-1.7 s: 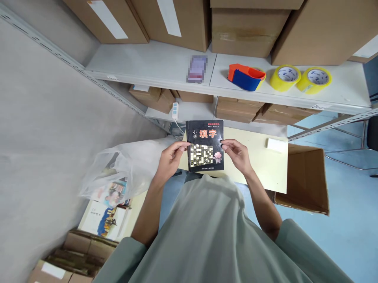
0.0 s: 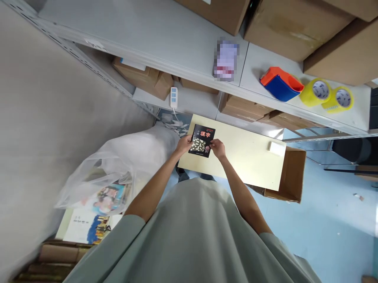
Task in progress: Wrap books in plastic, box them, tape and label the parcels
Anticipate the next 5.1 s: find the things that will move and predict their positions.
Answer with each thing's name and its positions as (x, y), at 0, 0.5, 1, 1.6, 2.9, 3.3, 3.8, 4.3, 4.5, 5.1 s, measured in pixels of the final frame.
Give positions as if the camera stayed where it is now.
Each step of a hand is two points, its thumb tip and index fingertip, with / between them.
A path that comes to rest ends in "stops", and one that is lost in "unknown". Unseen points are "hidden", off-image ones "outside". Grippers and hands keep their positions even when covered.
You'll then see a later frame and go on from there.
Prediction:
black crossword book: (201, 141) (200, 132) stops
translucent white wrapping sheet: hidden hidden hidden hidden hidden hidden (79, 185) outside outside (25, 171)
left hand: (196, 142)/(196, 138) (191, 146)/(192, 141) (123, 182)/(135, 174) (113, 165)/(111, 158) (138, 146)/(136, 138) (116, 166)/(123, 155) (74, 197)/(64, 180) outside outside (15, 170)/(4, 155)
right hand: (211, 145)/(211, 143) (201, 142)/(202, 142) (125, 165)/(135, 161) (93, 177)/(97, 167) (70, 185)/(64, 162) (98, 183)/(90, 169) (102, 181)/(89, 177) outside/(5, 174) outside/(14, 156) outside

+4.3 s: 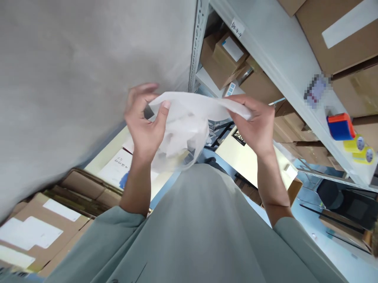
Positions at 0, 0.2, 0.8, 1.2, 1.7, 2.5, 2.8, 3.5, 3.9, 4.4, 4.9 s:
translucent white wrapping sheet: (200, 106) (231, 92) (302, 115) (334, 138) (309, 154) (258, 160) (259, 158) (253, 158) (253, 158) (257, 162) (253, 160)
left hand: (168, 102)/(165, 101) (201, 80)/(191, 84) (247, 106)/(250, 94) (258, 106)/(257, 108) (275, 134)/(283, 126) (241, 139)/(238, 135) (252, 145)/(253, 139) (243, 161)/(247, 150) (242, 158)/(245, 151) (242, 151)/(239, 151) (239, 153)/(238, 147)
right hand: (228, 107)/(219, 103) (269, 99)/(263, 99) (360, 111)/(343, 104) outside/(372, 145) (348, 164)/(338, 172) (283, 179)/(280, 181) (271, 175)/(276, 172) (269, 178)/(266, 177) (269, 179)/(267, 177) (283, 180)/(278, 182) (276, 174)/(274, 174)

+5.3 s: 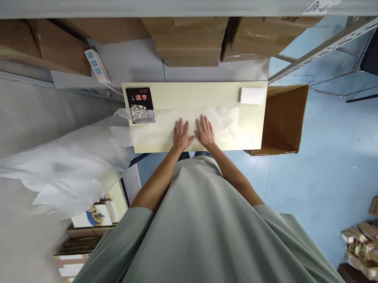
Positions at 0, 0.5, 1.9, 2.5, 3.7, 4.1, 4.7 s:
black crossword book: (141, 105) (141, 105) (145, 107) (141, 97) (217, 125) (214, 126) (213, 125)
left hand: (195, 137)/(187, 121) (184, 139)/(170, 118) (143, 101)/(128, 92) (131, 93)/(129, 95) (214, 119)/(208, 119) (207, 121)/(204, 119) (204, 121)/(203, 119)
right hand: (195, 130)/(197, 119) (219, 130)/(229, 120) (156, 118)/(162, 119) (156, 120)/(161, 120) (225, 125)/(225, 129) (225, 129)/(223, 130) (232, 128)/(234, 130)

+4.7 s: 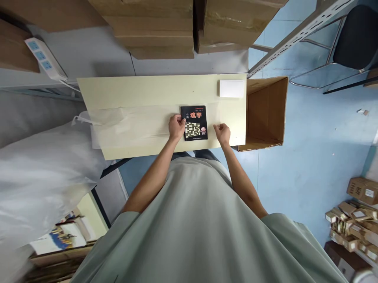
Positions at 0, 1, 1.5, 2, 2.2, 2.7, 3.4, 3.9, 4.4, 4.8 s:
black crossword book: (194, 123) (193, 123) (190, 123) (190, 123) (189, 122) (188, 122) (184, 123) (169, 124) (167, 123) (166, 122)
translucent white wrapping sheet: (155, 126) (149, 126) (148, 125) (148, 125) (147, 125) (144, 125) (134, 124) (125, 127) (130, 124) (128, 122)
left hand: (184, 119)/(183, 117) (186, 127)/(184, 128) (180, 128)/(179, 127) (187, 133)/(180, 127) (187, 133)/(185, 129) (200, 137)/(189, 126) (186, 137)/(186, 132) (174, 141)/(177, 144) unknown
right hand: (215, 124)/(217, 127) (199, 125)/(200, 127) (186, 124)/(188, 128) unknown

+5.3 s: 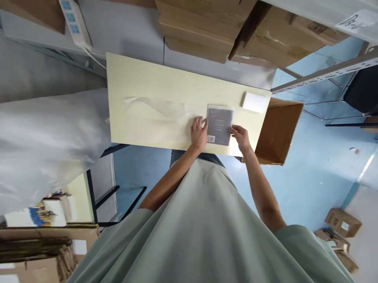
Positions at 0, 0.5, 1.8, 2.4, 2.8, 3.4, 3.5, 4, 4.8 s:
black crossword book: (219, 127) (208, 126) (198, 124) (176, 122) (172, 126) (173, 127) (173, 127) (179, 124) (155, 120)
translucent white wrapping sheet: (180, 119) (176, 121) (182, 125) (166, 125) (167, 127) (165, 129) (165, 129) (173, 124) (153, 121)
left hand: (206, 131)/(208, 119) (196, 132)/(196, 118) (188, 137)/(185, 117) (169, 134)/(172, 123) (154, 130)/(159, 129) (150, 132)/(156, 131) (151, 129)/(156, 131) (159, 120)/(164, 124) (134, 122)/(140, 122)
right hand: (229, 127)/(230, 127) (206, 128)/(209, 125) (207, 131)/(209, 133) (179, 135)/(181, 135) (163, 135)/(165, 133) (178, 133)/(187, 130) (180, 132)/(187, 131) (189, 132)/(190, 131) (144, 126)/(145, 125)

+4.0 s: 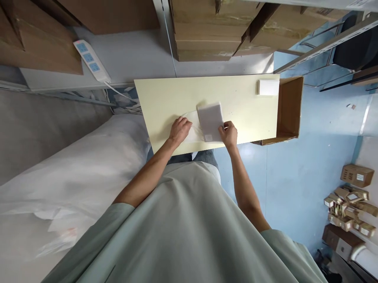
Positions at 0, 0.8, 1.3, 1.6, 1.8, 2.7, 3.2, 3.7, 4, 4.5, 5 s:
black crossword book: (211, 123) (187, 127) (187, 127) (175, 120) (163, 112) stops
translucent white wrapping sheet: (206, 125) (186, 127) (187, 127) (175, 120) (163, 112) stops
left hand: (190, 126)/(193, 128) (170, 133)/(173, 132) (178, 137)/(177, 129) (166, 130)/(165, 122) (153, 121)/(153, 113) (170, 178)/(172, 172) (170, 234)/(167, 223) outside/(139, 279) outside outside outside
right hand: (221, 127)/(221, 127) (179, 135)/(178, 133) (198, 136)/(199, 124) (188, 127)/(187, 116) (178, 120)/(177, 108) (200, 158)/(193, 147) (195, 186)/(185, 179) (170, 242)/(160, 238) (158, 277)/(152, 270) outside outside

